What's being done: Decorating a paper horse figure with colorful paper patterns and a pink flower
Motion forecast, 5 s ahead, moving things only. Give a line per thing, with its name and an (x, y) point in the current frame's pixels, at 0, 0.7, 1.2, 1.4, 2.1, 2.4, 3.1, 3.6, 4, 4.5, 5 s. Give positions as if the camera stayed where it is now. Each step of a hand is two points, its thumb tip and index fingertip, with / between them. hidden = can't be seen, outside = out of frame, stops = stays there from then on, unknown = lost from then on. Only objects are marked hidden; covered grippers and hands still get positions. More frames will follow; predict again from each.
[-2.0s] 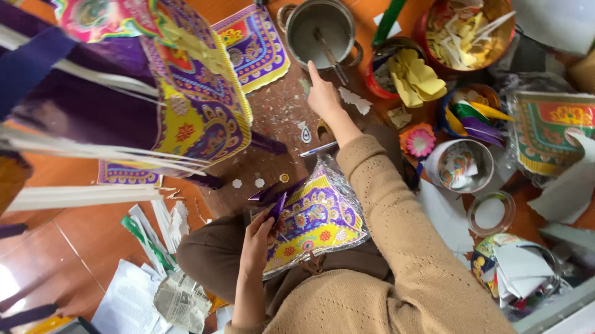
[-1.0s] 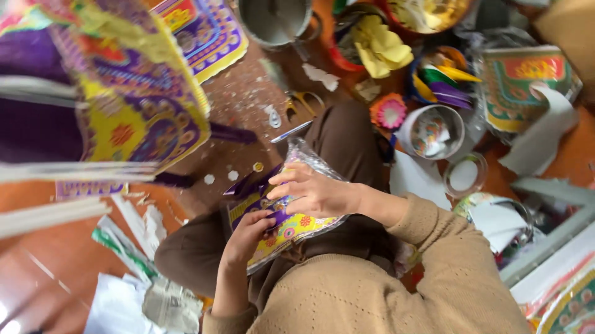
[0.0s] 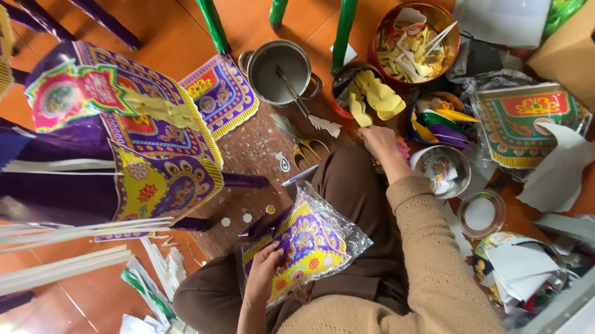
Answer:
purple paper horse ear: (284, 243) (280, 248) (272, 236) (256, 243) (246, 246) (245, 243) (262, 248) (262, 243) (268, 236) (271, 261) (263, 218)
small gold foil cutout: (363, 118) (377, 139) (284, 239) (268, 239) (260, 244) (262, 242) (259, 251) (264, 254) (268, 256) (272, 259) (262, 216)
left hand: (283, 250)/(286, 254) (278, 248)/(280, 257) (266, 252)/(273, 242) (255, 254)/(262, 243) (243, 259)/(253, 250) (241, 259)/(250, 248) (258, 258)/(260, 247) (252, 250)/(255, 250) (258, 248)/(260, 250) (270, 264)/(271, 262) (257, 227)/(259, 226)
right hand: (371, 135)/(359, 132) (380, 140)/(381, 139) (277, 236)/(278, 232) (271, 244)/(269, 232) (262, 252)/(260, 241) (268, 246)/(264, 240) (263, 242)/(257, 237) (266, 244)/(254, 214) (264, 242)/(261, 210) (275, 255)/(266, 224) (286, 239)/(273, 230)

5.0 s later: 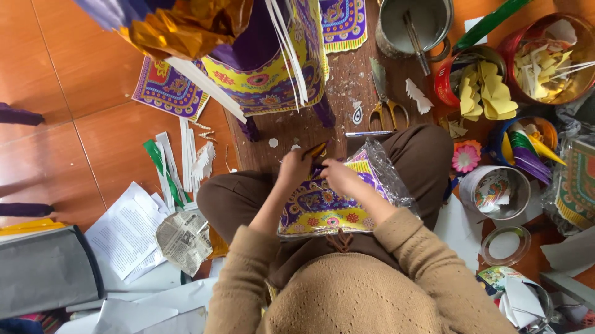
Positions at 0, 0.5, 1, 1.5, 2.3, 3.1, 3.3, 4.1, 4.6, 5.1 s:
purple paper horse ear: (315, 153) (334, 142) (334, 142) (334, 142) (334, 142) (334, 142) (334, 142) hidden hidden hidden
purple paper horse ear: (302, 163) (306, 163) (310, 162) (314, 152) (304, 155) (316, 186) (318, 187) (295, 154) (309, 156) (311, 154)
left hand: (310, 158)/(309, 159) (325, 155)/(320, 170) (324, 169)/(328, 166) (302, 161)/(304, 158) (296, 162)/(307, 164) (315, 190)/(322, 187) (312, 193)/(319, 192) (299, 167)/(305, 161) (301, 172)/(304, 160) (305, 169)/(308, 162)
right hand: (334, 182)/(322, 169) (346, 186)/(326, 174) (326, 164)/(327, 166) (352, 138)/(354, 139) (367, 75)/(369, 54) (327, 193)/(323, 199) (334, 190)/(330, 197) (314, 170)/(310, 176) (304, 165)/(305, 166) (309, 162)/(310, 164)

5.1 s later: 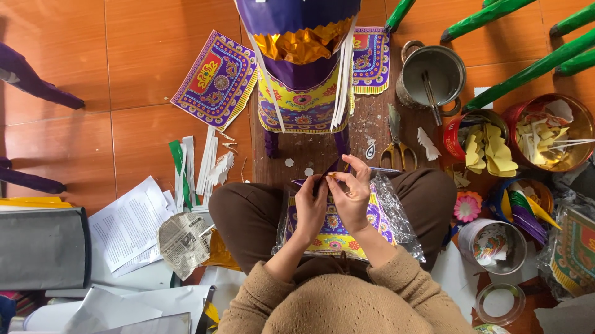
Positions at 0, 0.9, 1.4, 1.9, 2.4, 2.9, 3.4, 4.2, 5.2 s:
purple paper horse ear: hidden hidden hidden hidden (341, 169) (345, 172) (306, 174) (293, 153) (302, 162)
purple paper horse ear: (330, 171) (329, 185) (337, 178) (344, 166) (335, 162) (333, 170) (300, 167) (280, 146) (295, 151)
small gold foil cutout: (333, 175) (332, 188) (337, 178) (347, 163) (338, 160) (332, 164) (299, 160) (277, 143) (297, 146)
thin glue applicator stick: (432, 98) (432, 98) (432, 98) (432, 98) (435, 82) (407, 102) (412, 110) (349, 186) (350, 182)
left hand: (323, 182)/(327, 177) (325, 189)/(328, 189) (333, 197)/(343, 184) (341, 183)/(346, 180) (329, 179)/(331, 178) (342, 190)/(342, 195) (310, 183)/(309, 186) (295, 161)/(299, 155) (291, 173)/(295, 180)
right hand: (329, 175)/(330, 177) (334, 176)/(355, 150) (340, 172)/(354, 141) (380, 128)/(382, 120) (436, 100)/(435, 97) (404, 125)/(409, 112) (417, 138)/(404, 128) (383, 206)/(370, 194) (383, 193)/(374, 188)

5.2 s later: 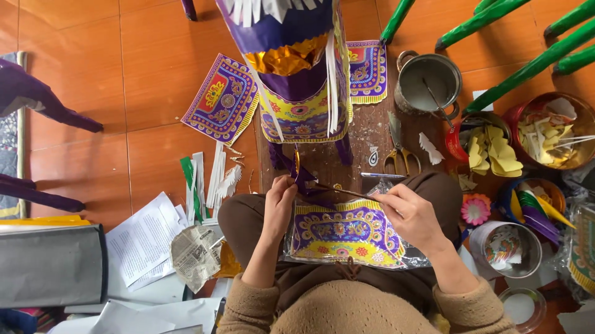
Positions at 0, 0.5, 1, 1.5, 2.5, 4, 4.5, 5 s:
purple paper horse ear: (303, 176) (302, 176) (300, 177) (294, 171) (303, 173) (413, 40) hidden outside
purple paper horse ear: (297, 166) (296, 164) (290, 165) (278, 163) (295, 164) (222, 147) outside outside
small gold foil cutout: (297, 161) (295, 161) (288, 160) (276, 161) (298, 163) hidden hidden outside
left hand: (293, 187)/(297, 194) (291, 185)/(295, 194) (293, 184)/(299, 188) (290, 180)/(293, 175) (298, 184)/(304, 187) (230, 160)/(235, 148) unknown
right hand: (382, 203)/(373, 199) (380, 207)/(371, 202) (378, 209)/(370, 204) (374, 211)/(366, 206) (377, 196)/(370, 193) (388, 93)/(401, 87) outside outside

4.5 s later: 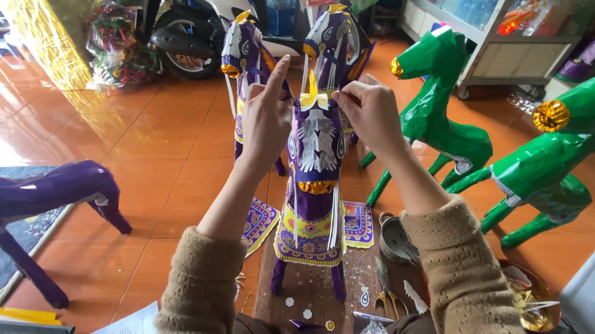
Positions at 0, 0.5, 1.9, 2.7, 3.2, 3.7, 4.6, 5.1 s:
purple paper horse ear: (358, 70) (353, 81) (347, 86) (344, 87) stops
purple paper horse ear: (273, 71) (286, 71) (286, 87) (282, 86) (290, 89) (285, 82) (286, 87) (286, 87)
small gold foil cutout: hidden (355, 78) (349, 82) (345, 84) stops
small gold foil cutout: (271, 65) (285, 67) (285, 86) (281, 84) (288, 87) (284, 80) stops
left hand: (286, 104)/(284, 57) (289, 111)/(300, 71) (294, 123)/(314, 85) (294, 122)/(314, 86) (310, 123)/(313, 86) (286, 110)/(311, 69) (296, 108)/(295, 93) (288, 172)/(295, 161)
right hand: (333, 92)/(343, 105) (339, 118)/(335, 113) (349, 133)/(339, 112) (353, 138)/(343, 135) (357, 130)/(341, 120) (363, 130)/(340, 115) (377, 131)/(362, 124) (348, 174)/(337, 164)

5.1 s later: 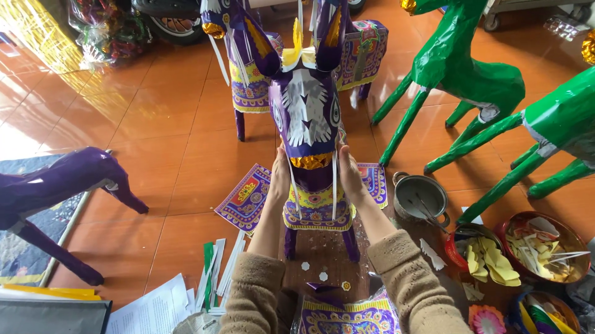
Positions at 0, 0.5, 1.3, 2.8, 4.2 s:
pink paper flower: (487, 322) (487, 322) (487, 322) (487, 322) (493, 301)
left hand: (279, 145)/(288, 132) (280, 148)/(293, 136) (284, 152)/(290, 141) (249, 280)/(250, 277) (360, 275)/(364, 274)
right hand: (346, 142)/(336, 130) (349, 143)/(335, 132) (354, 142)/(341, 125) (399, 235)/(400, 230) (502, 313)/(496, 317)

